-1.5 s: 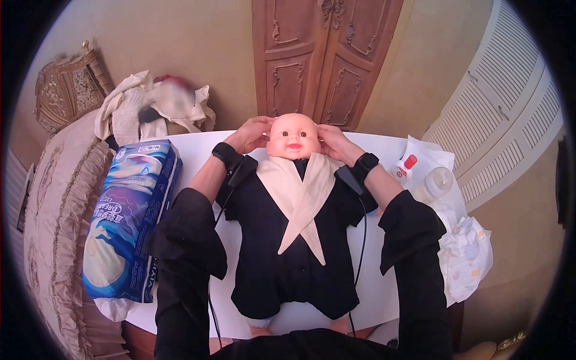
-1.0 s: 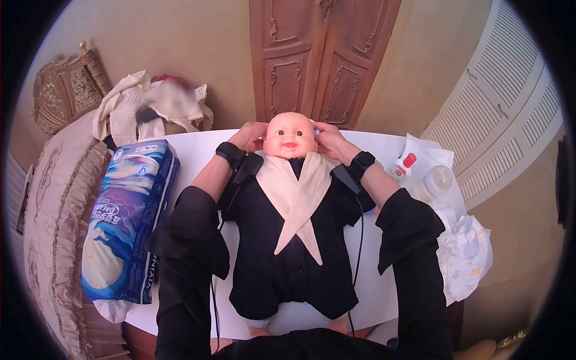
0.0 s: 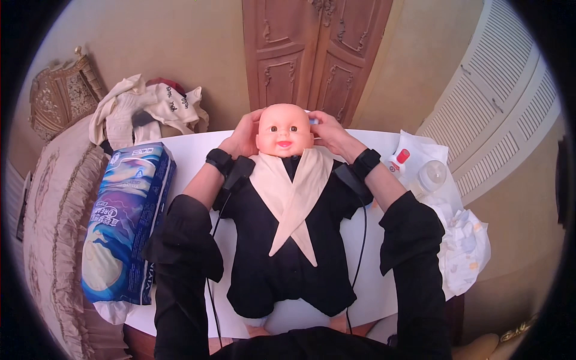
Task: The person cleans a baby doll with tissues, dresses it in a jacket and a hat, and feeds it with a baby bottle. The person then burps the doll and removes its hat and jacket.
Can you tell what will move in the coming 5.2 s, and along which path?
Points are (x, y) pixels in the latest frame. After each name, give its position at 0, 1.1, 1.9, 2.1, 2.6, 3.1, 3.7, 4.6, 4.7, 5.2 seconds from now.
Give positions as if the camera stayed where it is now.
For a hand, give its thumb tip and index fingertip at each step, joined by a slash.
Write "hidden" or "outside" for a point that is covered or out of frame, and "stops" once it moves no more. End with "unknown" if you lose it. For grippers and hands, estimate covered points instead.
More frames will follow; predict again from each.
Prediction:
blue and white baby hat: (312, 120) (310, 126) (284, 122) (277, 121) (260, 120) (286, 103) (286, 103) (287, 108) (286, 110) (287, 116)
left hand: (268, 109)/(284, 117) (263, 125)/(271, 128) (267, 120)/(275, 122) (270, 122)/(277, 120) (267, 130)/(272, 121) (255, 113)/(259, 112) (262, 113)/(267, 112) (262, 115)/(264, 115) (261, 116)/(263, 116) (265, 124)/(264, 124)
right hand: (305, 127)/(302, 117) (299, 132)/(295, 118) (301, 129)/(298, 127) (300, 131)/(290, 135) (296, 139)/(288, 142) (315, 115)/(314, 113) (316, 110)/(312, 109) (316, 118)/(312, 118) (314, 119)/(311, 119) (312, 124)/(312, 125)

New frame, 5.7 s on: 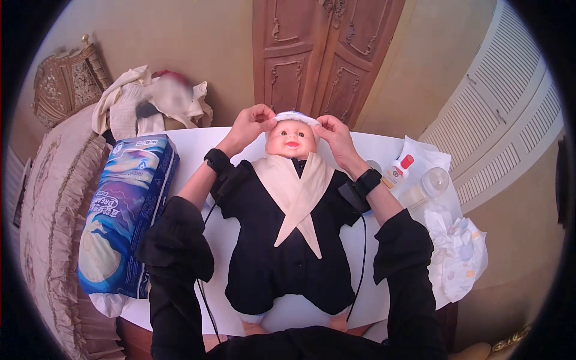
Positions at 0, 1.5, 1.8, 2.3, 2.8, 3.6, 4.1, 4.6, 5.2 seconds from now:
baby doll in black jacket: (291, 218) (291, 218) (291, 216) (295, 224) (294, 233) (304, 240) (304, 236) (290, 230) (280, 236)
blue and white baby hat: (294, 116) (293, 117) (293, 116) (302, 96) (315, 94) (349, 88) (321, 95) (300, 101) (312, 105)
left hand: (274, 122)/(273, 122) (276, 114)/(275, 119) (271, 118)/(272, 138) (268, 106)/(274, 121) (244, 173)/(252, 176) (223, 160)/(242, 159) (283, 142)/(305, 137) (289, 136)/(309, 126) (266, 146)/(284, 129)
right hand: (315, 125)/(314, 124) (314, 121)/(311, 131) (312, 127)/(300, 136) (332, 105)/(304, 116) (352, 109)/(321, 112) (385, 115)/(344, 110) (368, 116)/(320, 114) (342, 123)/(316, 132) (283, 266)/(274, 239)

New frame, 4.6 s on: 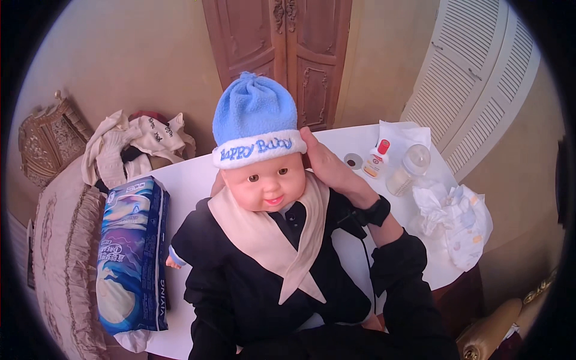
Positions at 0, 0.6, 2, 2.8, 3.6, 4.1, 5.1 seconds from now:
blue and white baby hat: (256, 120) (271, 120) hidden hidden hidden hidden hidden
flat white tissue: (404, 137) (404, 137) (404, 137) (407, 136) (293, 251) (265, 244) (265, 234)
left hand: (253, 155)/(270, 141) (237, 169)/(251, 148) unknown
right hand: (299, 131)/(280, 144) (276, 276)/(261, 253) (304, 268)/(292, 231) (434, 128)/(429, 138) (295, 233)/(269, 217) (285, 249)/(277, 215) (274, 246)/(268, 211)

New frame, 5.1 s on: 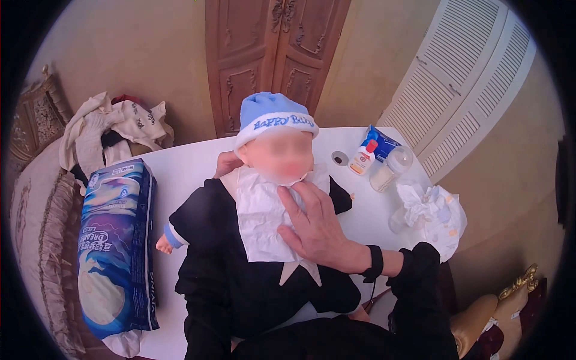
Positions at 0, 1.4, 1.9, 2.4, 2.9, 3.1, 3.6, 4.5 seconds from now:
right hand: (285, 228)/(284, 191) (288, 225)/(283, 189) (288, 225)/(280, 192) (287, 224)/(276, 190) (285, 224)/(280, 188) (286, 223)/(276, 189) (285, 222)/(273, 189) (270, 232)/(268, 188)

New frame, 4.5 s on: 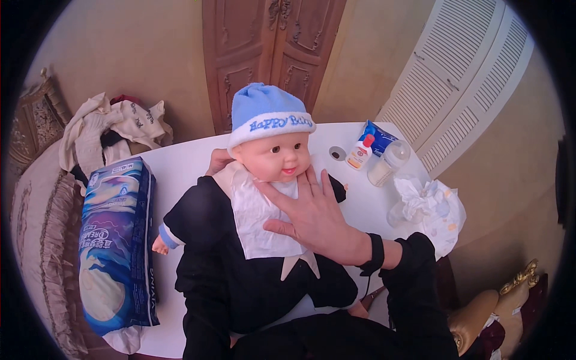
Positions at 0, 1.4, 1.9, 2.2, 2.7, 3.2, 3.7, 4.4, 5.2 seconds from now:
baby bottle with milk: (387, 165) (387, 165) (387, 165) (387, 165) (387, 165) (386, 167) (385, 165) (419, 138) (327, 212)
clear bottle cap: (399, 152) (399, 152) (402, 146) (374, 178) (361, 199) stops
right hand: (267, 225)/(264, 182) (389, 154)/(411, 126) (395, 147)/(412, 138) (371, 186)/(386, 164) (380, 176)/(400, 158) (383, 168)/(401, 157) (381, 165)/(402, 158) (424, 130)/(435, 121) (323, 207)/(310, 185)

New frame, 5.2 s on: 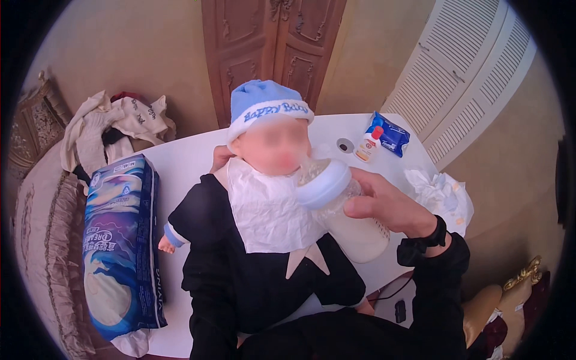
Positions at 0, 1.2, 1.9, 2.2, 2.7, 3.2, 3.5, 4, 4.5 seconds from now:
baby bottle with milk: (344, 211) (334, 220) (334, 220) (334, 220) (332, 222) (396, 205) (420, 181) (395, 171) (358, 191)
right hand: (338, 206)/(322, 181) (330, 187)/(314, 200) (332, 186)/(313, 199) (331, 187)/(312, 200) (330, 196)/(310, 195) (441, 218)/(384, 147) (461, 197)/(406, 141) (434, 192)/(391, 125) (370, 201)/(358, 139)

